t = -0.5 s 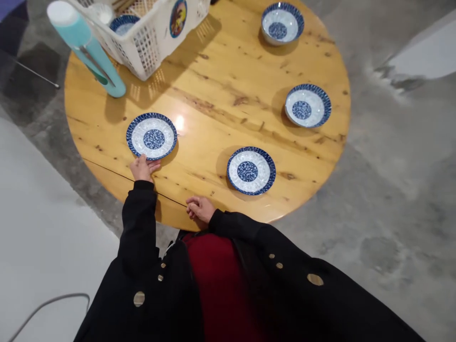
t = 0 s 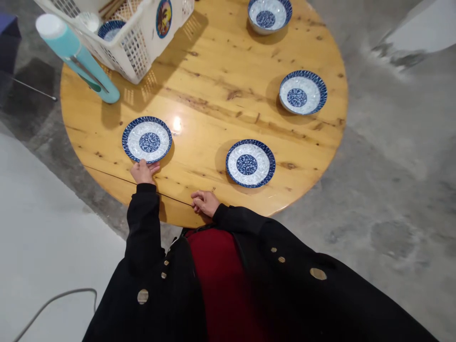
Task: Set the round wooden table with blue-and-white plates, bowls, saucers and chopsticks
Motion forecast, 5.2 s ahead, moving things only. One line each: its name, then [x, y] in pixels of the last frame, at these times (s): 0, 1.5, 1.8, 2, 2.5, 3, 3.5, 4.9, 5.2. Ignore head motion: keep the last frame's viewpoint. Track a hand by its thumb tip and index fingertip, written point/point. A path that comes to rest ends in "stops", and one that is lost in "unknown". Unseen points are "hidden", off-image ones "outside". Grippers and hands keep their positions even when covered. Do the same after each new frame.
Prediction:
blue-and-white plate: [147, 141] [144, 146] [144, 144] [145, 143] [143, 149] [140, 138] stops
right hand: [194, 201]/[192, 198] [194, 202]/[193, 200] [195, 200]/[194, 198] [195, 200]/[194, 198] [194, 204]/[196, 202] [201, 208]/[203, 205] [298, 219]/[289, 215] [418, 182]/[390, 187] [430, 157]/[403, 163]

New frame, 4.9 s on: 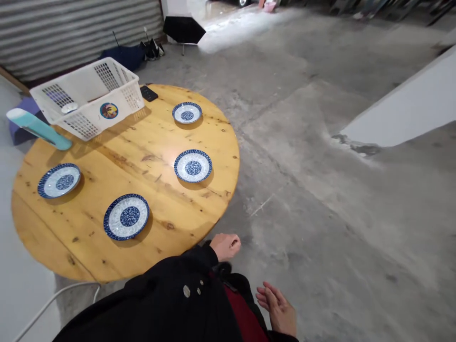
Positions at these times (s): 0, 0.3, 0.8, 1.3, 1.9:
left hand: [238, 245]/[239, 248] [258, 236]/[258, 239] [294, 208]/[293, 210] [288, 169]/[288, 172] [273, 138]/[273, 141]
right hand: [265, 284]/[263, 284] [281, 257]/[278, 258] [331, 217]/[324, 219] [307, 179]/[302, 184] [291, 143]/[288, 149]

